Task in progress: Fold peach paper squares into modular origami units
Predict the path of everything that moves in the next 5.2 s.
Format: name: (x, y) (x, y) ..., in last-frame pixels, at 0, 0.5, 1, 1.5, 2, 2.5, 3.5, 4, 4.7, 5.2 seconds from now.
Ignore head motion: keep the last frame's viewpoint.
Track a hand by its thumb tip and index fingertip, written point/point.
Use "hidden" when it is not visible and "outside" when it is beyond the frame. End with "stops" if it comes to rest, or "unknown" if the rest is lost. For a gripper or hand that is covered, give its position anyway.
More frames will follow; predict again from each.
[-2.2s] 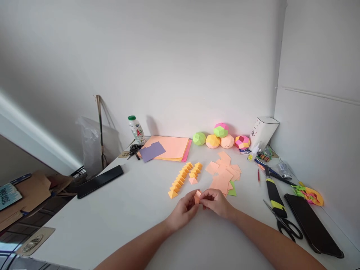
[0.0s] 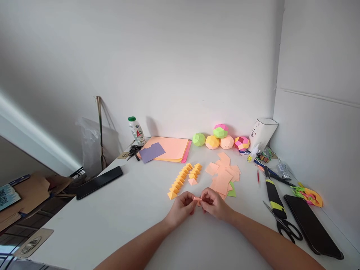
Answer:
left hand: (198, 199)/(194, 203) (196, 193)/(192, 203) (198, 199)/(202, 202) (200, 199)/(196, 206) (199, 201)/(195, 210) (198, 201)/(191, 208) (193, 192)/(193, 196) (195, 194)/(193, 198) (192, 191)/(191, 196) (208, 245)/(213, 225)
right hand: (200, 202)/(204, 202) (200, 206)/(197, 205) (199, 200)/(197, 203) (200, 199)/(200, 201) (199, 202)/(205, 205) (204, 202)/(206, 203) (200, 197)/(199, 198) (201, 197)/(201, 197) (200, 195)/(202, 200) (201, 192)/(200, 196)

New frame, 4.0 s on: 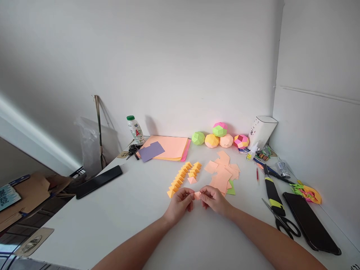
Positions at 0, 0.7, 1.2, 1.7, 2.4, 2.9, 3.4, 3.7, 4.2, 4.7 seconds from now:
folded peach origami unit: (197, 195) (196, 194) (195, 192) (191, 183) stops
peach paper square: (220, 181) (220, 181) (220, 181) (220, 181) (216, 185) (216, 183) (209, 192) (205, 197) (200, 195) (198, 203)
left hand: (195, 192)/(193, 196) (192, 190)/(190, 195) (207, 243)/(213, 222) (206, 244)/(213, 221) (206, 256)/(214, 216) unknown
right hand: (201, 195)/(200, 195) (200, 194)/(202, 198) (200, 191)/(200, 194) (194, 183)/(194, 186) (214, 188)/(212, 183) (217, 188)/(217, 183) (216, 187)/(215, 194) (212, 188)/(212, 199) (208, 197)/(207, 199) (204, 211)/(201, 214)

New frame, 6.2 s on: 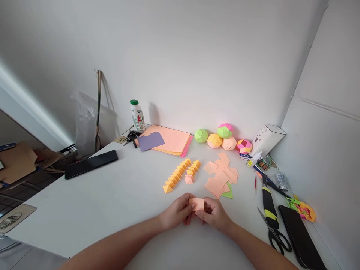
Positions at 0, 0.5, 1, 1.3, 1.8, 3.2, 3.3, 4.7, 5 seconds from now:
left hand: (197, 203)/(195, 206) (197, 203)/(196, 208) (198, 206)/(197, 206) (197, 203)/(196, 207) (200, 208)/(197, 208) (197, 198)/(194, 213) (197, 198)/(194, 213) (198, 213)/(195, 218) (194, 215)/(194, 217)
right hand: (197, 210)/(201, 212) (198, 205)/(201, 211) (199, 203)/(203, 213) (199, 203)/(204, 213) (199, 203)/(205, 211) (200, 204)/(206, 213) (200, 204)/(206, 213) (199, 207)/(204, 215) (198, 214)/(201, 211)

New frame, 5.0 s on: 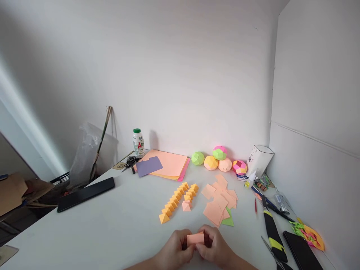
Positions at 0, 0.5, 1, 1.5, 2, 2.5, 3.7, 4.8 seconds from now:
peach paper square: (195, 238) (194, 238) (195, 237) (200, 230) (198, 234) (198, 233) (193, 232) (196, 227)
left hand: (192, 248)/(191, 252) (194, 248)/(192, 251) (195, 248)/(192, 249) (195, 233)/(189, 235) (194, 228)/(194, 235) (194, 229)/(194, 234) (193, 225)/(190, 236) (198, 232)/(190, 240)
right hand: (196, 248)/(199, 243) (201, 249)/(202, 248) (195, 247)/(197, 249) (200, 235)/(201, 240) (196, 235)/(194, 243) (197, 234)/(193, 241) (198, 245)/(195, 240) (198, 233)/(198, 238)

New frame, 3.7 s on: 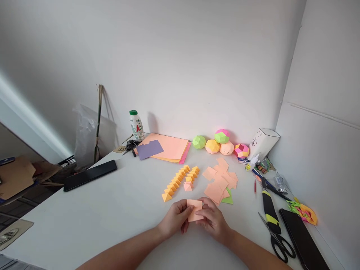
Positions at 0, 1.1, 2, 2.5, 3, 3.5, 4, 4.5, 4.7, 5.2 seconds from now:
left hand: (195, 204)/(192, 213) (199, 210)/(191, 216) (197, 207)/(194, 211) (197, 208)/(194, 214) (198, 209)/(193, 216) (199, 208)/(193, 217) (196, 217)/(193, 220) (195, 214)/(190, 217) stops
right hand: (199, 220)/(196, 216) (199, 210)/(200, 215) (199, 206)/(202, 214) (198, 207)/(198, 212) (198, 207)/(199, 214) (198, 208)/(198, 213) (198, 216)/(197, 218) (203, 214)/(205, 216) (203, 208)/(203, 209) (201, 208)/(204, 215)

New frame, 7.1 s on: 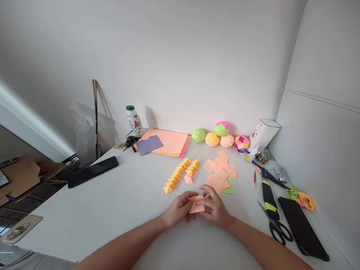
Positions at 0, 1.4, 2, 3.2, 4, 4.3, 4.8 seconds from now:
peach paper square: (197, 204) (196, 206) (199, 205) (195, 199) (198, 197) stops
left hand: (196, 199)/(199, 197) (195, 195)/(192, 207) (196, 197)/(194, 210) (195, 193)/(192, 203) (198, 199)/(199, 203) stops
right hand: (199, 209)/(197, 207) (202, 205)/(197, 198) (203, 196)/(206, 204) (199, 208)/(195, 200) (201, 200)/(197, 202) (200, 199)/(201, 203) (200, 199)/(201, 203)

